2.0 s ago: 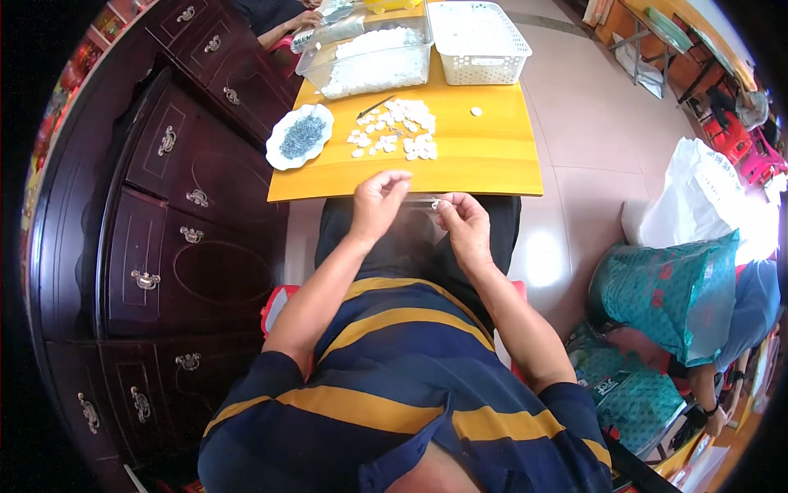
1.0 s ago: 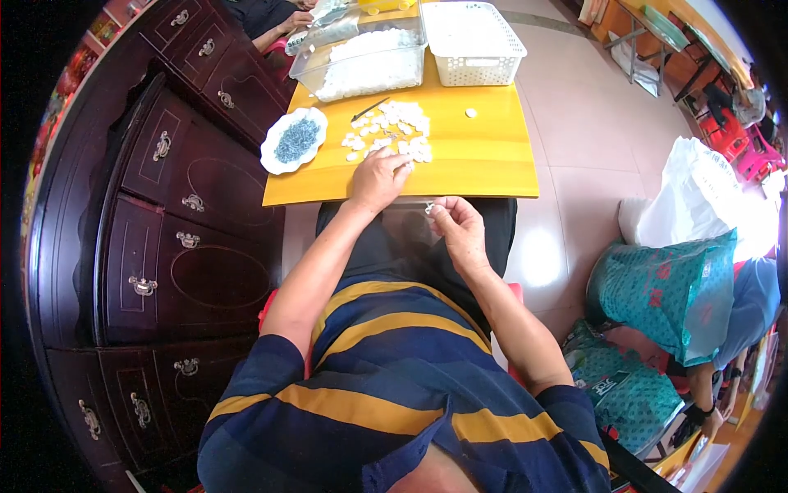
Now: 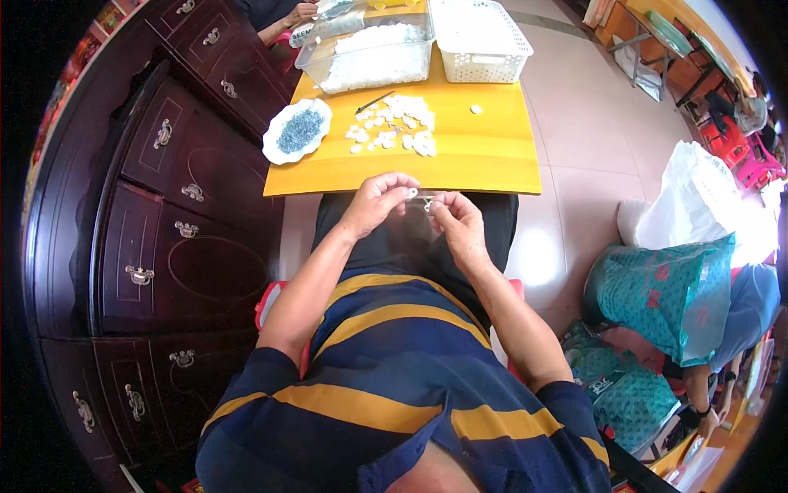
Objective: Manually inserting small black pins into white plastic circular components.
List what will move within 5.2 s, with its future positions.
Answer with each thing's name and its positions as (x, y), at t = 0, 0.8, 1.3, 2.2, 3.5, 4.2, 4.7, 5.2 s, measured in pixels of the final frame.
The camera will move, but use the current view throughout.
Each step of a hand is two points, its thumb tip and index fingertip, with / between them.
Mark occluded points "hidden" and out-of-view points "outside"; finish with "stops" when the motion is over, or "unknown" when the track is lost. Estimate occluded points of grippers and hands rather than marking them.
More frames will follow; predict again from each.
white plastic oval component: (427, 206) (426, 210) (427, 210) (429, 207) (434, 206) (441, 199) (454, 149) (464, 106)
white plastic oval component: (412, 192) (420, 199) (424, 199) (428, 204) (434, 204) (442, 197) (454, 147) (464, 106)
left hand: (410, 192)/(417, 188) (416, 197)/(424, 194) (421, 199)/(426, 194) (430, 217)/(431, 195) (432, 206)/(434, 202) (437, 197)/(438, 191) (461, 147)/(461, 144) (393, 156)/(395, 143)
right hand: (434, 206)/(432, 204) (431, 208)/(429, 208) (432, 208)/(430, 208) (434, 206)/(428, 210) (438, 204)/(428, 205) stops

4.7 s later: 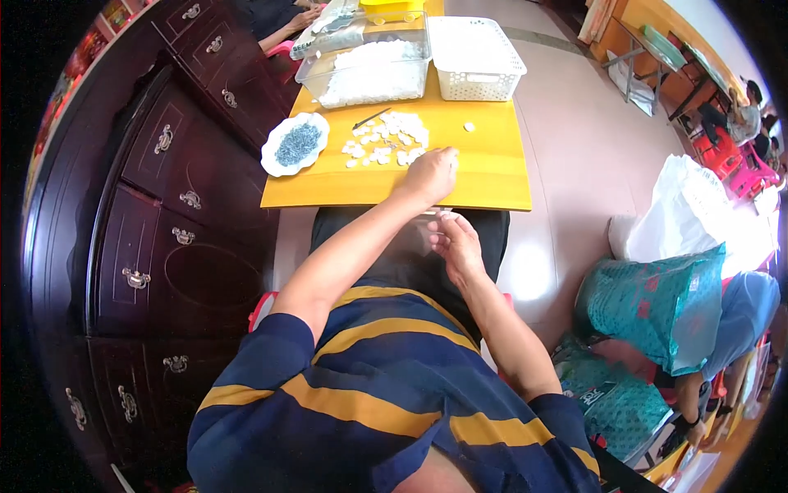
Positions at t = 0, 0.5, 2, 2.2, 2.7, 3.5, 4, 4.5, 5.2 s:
white plastic oval component: (449, 165) (459, 124) stops
white plastic oval component: (449, 165) (459, 124) stops
left hand: (456, 164)/(456, 161) (390, 172)/(392, 159) (384, 201)/(384, 197) (373, 175)/(369, 176) (383, 189)/(380, 187) (422, 217)/(423, 213) (413, 224)/(413, 222) (405, 231)/(409, 225) (403, 233)/(403, 225)
right hand: (443, 215)/(437, 215) (437, 216)/(432, 215) (431, 221)/(429, 223) (429, 222)/(427, 224) (429, 221)/(427, 224) (433, 201)/(426, 200) (421, 224)/(418, 226) (413, 229)/(409, 233) (411, 233)/(408, 238)

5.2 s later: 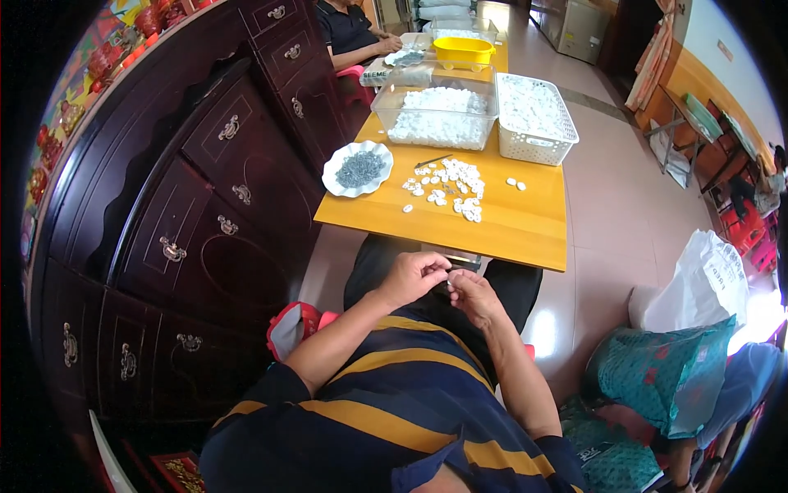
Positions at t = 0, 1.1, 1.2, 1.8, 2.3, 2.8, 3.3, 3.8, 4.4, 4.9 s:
white plastic oval component: (449, 285) (445, 275) (446, 276) (445, 274) (451, 267) stops
white plastic oval component: (408, 208) (408, 208) (408, 208) (408, 208) (404, 207) hidden hidden hidden (438, 260) (428, 254)
left hand: (444, 274)/(446, 266) (441, 266)/(441, 271) (441, 267)/(441, 272) (441, 267)/(442, 267) (407, 214)/(406, 202) (409, 216)/(413, 215) (415, 218)/(410, 215) (416, 221)/(411, 220) (433, 260)/(437, 260) (428, 254)/(435, 251)
right hand: (451, 275)/(447, 280) (450, 273)/(452, 268) (449, 274)/(452, 269) (451, 274)/(456, 269) (456, 270)/(458, 265) stops

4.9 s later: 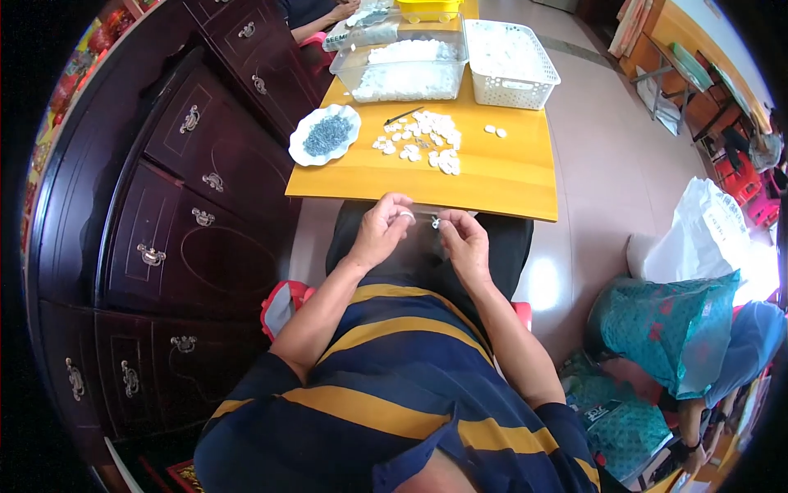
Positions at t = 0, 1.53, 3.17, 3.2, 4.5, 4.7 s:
white plastic oval component: (406, 214) (420, 222) (432, 224) stops
left hand: (407, 215)/(414, 210) (414, 221)/(421, 214) (434, 237)/(436, 208) (434, 236)/(436, 211) (431, 230)/(431, 216) (433, 229)/(427, 226)

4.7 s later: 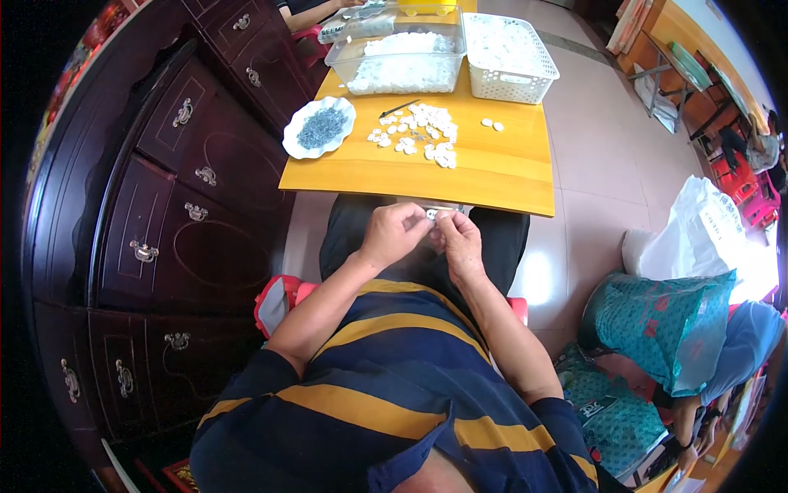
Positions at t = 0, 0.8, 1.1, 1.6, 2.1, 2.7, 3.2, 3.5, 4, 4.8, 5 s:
white plastic oval component: (432, 214) (433, 211) (433, 211) (432, 212) (436, 207) (428, 210) (430, 211) (438, 206) (446, 210) (444, 165) (444, 167)
white plastic oval component: (431, 213) (432, 211) (431, 210) (431, 210) (432, 214) (424, 216) (422, 220) (425, 203) (443, 205) (416, 170) (414, 172)
left hand: (428, 223)/(422, 220) (430, 218)/(426, 222) (428, 216)/(426, 221) (425, 215)/(422, 220) (423, 211)/(428, 218) (421, 206)/(432, 207) (423, 206)/(436, 206) (417, 202)/(428, 204) (436, 200)/(447, 201) (414, 168)/(409, 174) (410, 167)/(404, 170)
right hand: (439, 215)/(431, 219) (441, 215)/(431, 219) (440, 213)/(432, 216) (440, 211)/(433, 214) (442, 208)/(436, 210) (434, 219)/(434, 213) (431, 222)/(432, 216) (444, 208)/(440, 210) (453, 213)/(454, 210) (450, 157)/(449, 159) (454, 155)/(448, 161)

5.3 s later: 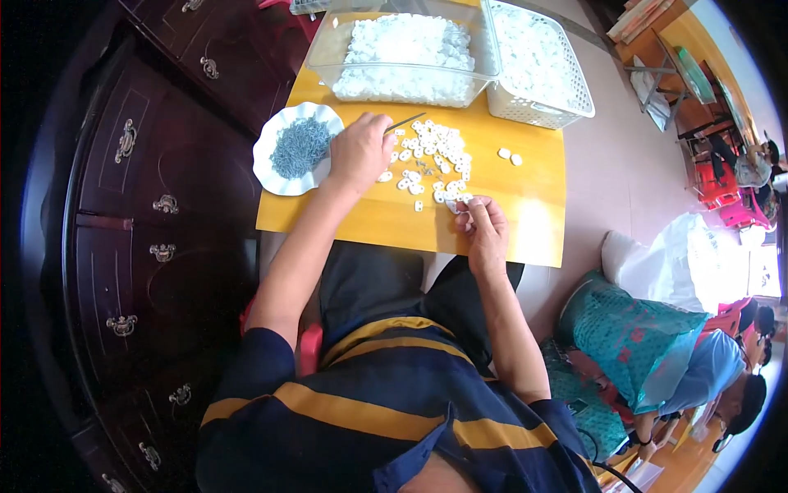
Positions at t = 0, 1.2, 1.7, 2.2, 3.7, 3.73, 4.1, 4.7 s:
white plastic oval component: (462, 206) (480, 194) stops
thin black pick tool: (405, 122) (459, 207) (458, 206) (457, 207) (457, 200) (457, 199) (462, 207) (388, 151)
left hand: (393, 139)/(387, 129) (435, 217)/(449, 204) (442, 213)/(454, 200) (443, 212)/(453, 200) (442, 205)/(452, 196) (442, 205)/(453, 196) (444, 208)/(455, 202) (382, 165)/(389, 150)
right hand: (474, 200)/(466, 203) (490, 196)/(478, 196) (487, 196)/(478, 196) (485, 196)/(477, 197) (480, 193)/(472, 195) (479, 193)/(472, 196) (481, 191)/(475, 193) (485, 189)/(476, 189)

